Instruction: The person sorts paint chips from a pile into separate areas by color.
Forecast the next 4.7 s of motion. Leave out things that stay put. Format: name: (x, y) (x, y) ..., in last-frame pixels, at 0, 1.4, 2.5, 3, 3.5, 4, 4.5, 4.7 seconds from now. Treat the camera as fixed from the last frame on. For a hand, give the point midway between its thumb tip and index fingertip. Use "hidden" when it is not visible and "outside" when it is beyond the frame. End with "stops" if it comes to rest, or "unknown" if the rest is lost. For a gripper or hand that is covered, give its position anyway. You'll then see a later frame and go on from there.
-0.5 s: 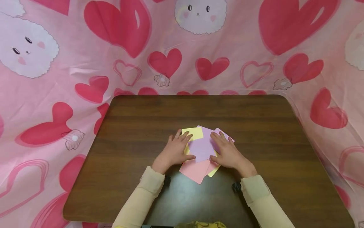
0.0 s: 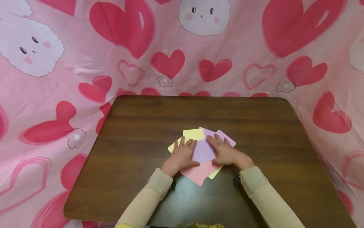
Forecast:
purple paint chip: (202, 151) (184, 141) (156, 144) stops
left hand: (198, 153) (178, 145) (149, 147) (151, 146) (153, 145) (166, 143) (185, 141) (189, 141)
right hand: (209, 151) (191, 147) (161, 149) (161, 149) (161, 149) (179, 145) (206, 141) (206, 141)

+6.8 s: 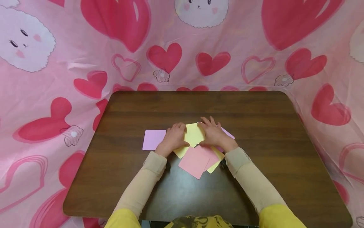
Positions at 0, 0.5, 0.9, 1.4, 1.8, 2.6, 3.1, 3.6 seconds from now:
yellow paint chip: (194, 134) (193, 133) (193, 132) (181, 135) (165, 142) (148, 163) stops
left hand: (187, 139) (186, 141) (187, 139) (174, 139) (158, 146) (141, 166) (141, 166) (149, 163)
right hand: (198, 135) (198, 137) (199, 135) (187, 139) (171, 146) (154, 169) (155, 169) (160, 164)

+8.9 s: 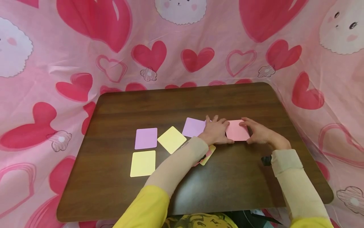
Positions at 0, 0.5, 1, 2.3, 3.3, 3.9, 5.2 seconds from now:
pink paint chip: (208, 153) (208, 153) (208, 153) (208, 153) (196, 150) (197, 151) (199, 147)
left hand: (233, 133) (234, 134) (234, 133) (195, 131) (194, 155) (195, 156) (195, 153)
right hand: (244, 134) (245, 134) (244, 133) (216, 130) (202, 148) (202, 149) (206, 149)

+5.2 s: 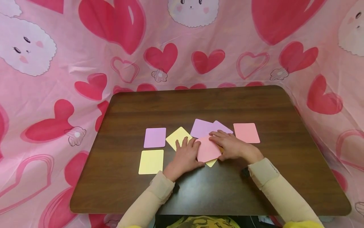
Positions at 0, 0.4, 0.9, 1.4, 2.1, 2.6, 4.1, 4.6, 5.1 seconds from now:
pink paint chip: (208, 149) (214, 143) (227, 130) (243, 123) (250, 129) (249, 132) (245, 134) stops
left hand: (203, 154) (208, 148) (222, 136) (239, 127) (246, 133) (245, 137) (187, 120) (174, 142) (176, 145)
right hand: (214, 151) (220, 145) (234, 133) (251, 126) (256, 132) (256, 135) (214, 119) (187, 132) (182, 138)

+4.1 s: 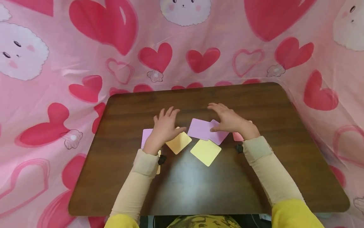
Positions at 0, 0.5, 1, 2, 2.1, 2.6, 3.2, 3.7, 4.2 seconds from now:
yellow paint chip: (179, 142) (179, 142) (175, 142) (175, 142) (175, 142) (176, 142) (177, 137) (173, 134) (158, 139)
left hand: (183, 120) (171, 143) (173, 146) (174, 146) (174, 146) (174, 146) (173, 140) (167, 138) (151, 143)
right hand: (210, 119) (183, 132) (179, 138) (179, 140) (179, 141) (180, 141) (181, 137) (180, 134) (165, 141)

